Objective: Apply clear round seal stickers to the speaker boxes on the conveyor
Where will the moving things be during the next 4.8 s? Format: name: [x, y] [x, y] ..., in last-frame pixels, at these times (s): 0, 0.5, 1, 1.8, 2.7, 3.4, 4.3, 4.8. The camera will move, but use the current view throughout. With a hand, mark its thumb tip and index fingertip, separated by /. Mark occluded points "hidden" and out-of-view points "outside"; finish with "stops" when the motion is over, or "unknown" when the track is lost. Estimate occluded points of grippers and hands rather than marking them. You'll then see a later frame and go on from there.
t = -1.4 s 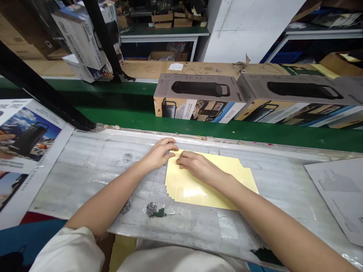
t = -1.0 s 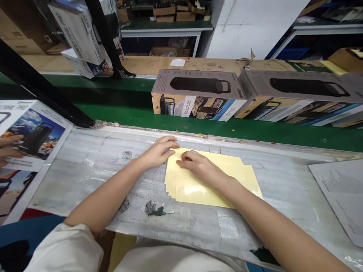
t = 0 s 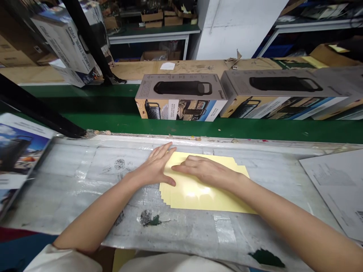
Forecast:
printed speaker box: [180, 96] [180, 96] [180, 96] [173, 110] [161, 109] [154, 103] [148, 102] [151, 102]
clear round seal sticker: hidden [177, 170] [236, 110] [166, 54] [172, 50] [205, 87] hidden hidden
left hand: [177, 185]/[178, 148] [175, 186]/[176, 148] [174, 144]/[176, 127] [161, 84]/[162, 90] [160, 84]/[162, 84] [201, 91]/[197, 90] [195, 87]/[192, 89] [195, 85]/[198, 84]
right hand: [192, 169]/[170, 168] [189, 173]/[175, 171] [230, 137]/[241, 113] [168, 79]/[167, 58] [175, 76]/[174, 56] [198, 93]/[207, 85] [202, 109]/[188, 91] [223, 154]/[211, 141]

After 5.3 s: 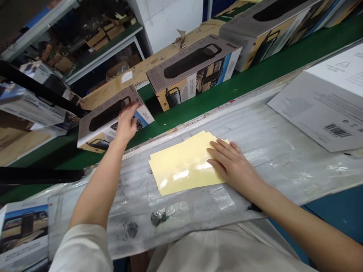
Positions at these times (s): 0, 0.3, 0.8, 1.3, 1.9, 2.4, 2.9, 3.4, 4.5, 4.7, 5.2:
stack of yellow sticker sheets: [190, 162] [197, 162] [192, 163] stops
printed speaker box: [113, 121] [100, 126] stops
printed speaker box: [194, 70] [194, 70] [194, 70] [194, 70] [194, 70] [194, 70] [194, 70] [172, 80] [167, 82] [166, 83] [164, 88]
clear round seal sticker: hidden hidden hidden hidden hidden [163, 169] [196, 134] [168, 67] [157, 61] [156, 62] [147, 64]
left hand: [139, 120]/[143, 107] [169, 156]/[170, 150] [171, 159]/[173, 154] [171, 159]/[173, 154] [170, 159]/[174, 157] [167, 156]/[172, 154] [168, 157]/[178, 163] [170, 94]/[169, 82] [164, 97]/[163, 86] [163, 98]/[162, 87] [161, 100]/[160, 88]
right hand: [213, 159]/[205, 152] [192, 168]/[184, 166] [173, 175]/[172, 181] [172, 178]/[170, 182] [183, 174]/[164, 166] [178, 178]/[164, 168] [200, 155]/[197, 136] [182, 83]/[169, 69] [173, 86]/[160, 65] [170, 87]/[158, 64] [164, 91]/[152, 65]

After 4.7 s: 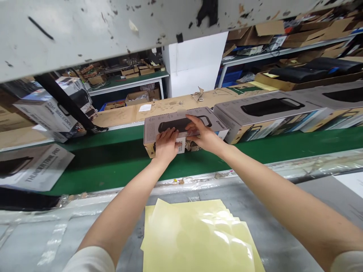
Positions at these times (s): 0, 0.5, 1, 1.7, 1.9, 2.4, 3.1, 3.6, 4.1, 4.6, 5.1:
stack of yellow sticker sheets: [197, 242] [197, 242] [197, 242] [197, 242] [197, 242] [197, 242] [196, 242] [202, 234] [205, 228] stops
printed speaker box: [185, 131] [179, 134] [166, 138] [158, 140] [159, 139] [160, 137] [166, 137] [159, 158] stops
clear round seal sticker: [183, 113] [172, 110] [146, 123] [132, 129] [135, 129] hidden hidden hidden hidden hidden hidden
left hand: [178, 142]/[180, 132] [176, 143]/[178, 132] [145, 132]/[143, 132] [141, 139]/[142, 133] [140, 139]/[141, 132] [137, 139]/[134, 134] [129, 139]/[128, 141] [180, 227]/[185, 230] [177, 221]/[185, 225] stops
right hand: [188, 137]/[183, 116] [181, 137]/[175, 111] [145, 126]/[152, 123] [134, 134]/[132, 126] [136, 133]/[133, 125] [136, 134]/[134, 138] [218, 253]/[206, 244] [193, 244]/[185, 249] [191, 244]/[184, 249] [192, 242]/[183, 247] [192, 243]/[182, 246]

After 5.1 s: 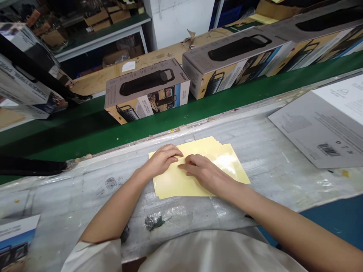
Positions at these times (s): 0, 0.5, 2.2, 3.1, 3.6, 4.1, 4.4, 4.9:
printed speaker box: [147, 90] [147, 90] [147, 90] [130, 105] [125, 104] [117, 103] [113, 103] [106, 106]
clear round seal sticker: hidden hidden [223, 97] [111, 68] [110, 67] [152, 68] [151, 72] [146, 80]
left hand: [177, 157]/[183, 158] [171, 159]/[183, 168] [138, 92]/[144, 84] [117, 90]/[123, 89] [113, 90]/[118, 88] [141, 71]/[140, 74] [153, 80]/[157, 86] [142, 85]/[149, 88]
right hand: [190, 168]/[182, 172] [199, 172]/[195, 162] [216, 132]/[224, 99] [123, 86]/[114, 70] [126, 86]/[109, 69] [153, 71]/[159, 69] [151, 79]/[154, 69] [140, 87]/[144, 76]

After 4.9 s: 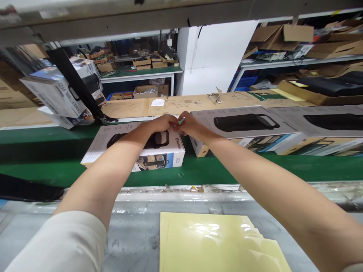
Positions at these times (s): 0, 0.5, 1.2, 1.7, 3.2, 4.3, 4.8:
stack of yellow sticker sheets: [218, 246] [218, 246] [218, 246] [216, 252] [211, 237] stops
printed speaker box: [135, 147] [131, 146] [130, 148] [152, 186] stops
left hand: [171, 127]/[177, 130] [168, 126]/[175, 130] [170, 129]/[176, 122] [191, 159]/[192, 149] [192, 254]/[205, 265] [178, 248]/[215, 267] [193, 260]/[205, 259]
right hand: [170, 129]/[177, 120] [180, 130]/[175, 122] [179, 160]/[166, 149] outside/[234, 270] [222, 243]/[216, 251] outside/[224, 261] outside/[229, 271]

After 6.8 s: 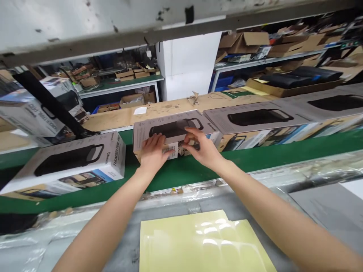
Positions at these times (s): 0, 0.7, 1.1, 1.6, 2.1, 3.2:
printed speaker box: [177, 136] [173, 138] [166, 137] [162, 141] [153, 142] hidden
clear round seal sticker: [181, 127] [173, 123] [159, 112] [130, 133] [117, 133] hidden
left hand: [168, 148]/[165, 139] [167, 147]/[164, 139] [162, 147]/[160, 140] [136, 142]/[135, 136] [131, 145]/[130, 138] unknown
right hand: [187, 146]/[187, 129] [177, 144]/[173, 124] [167, 137]/[162, 114] [129, 135]/[136, 132] [118, 140]/[119, 131] unknown

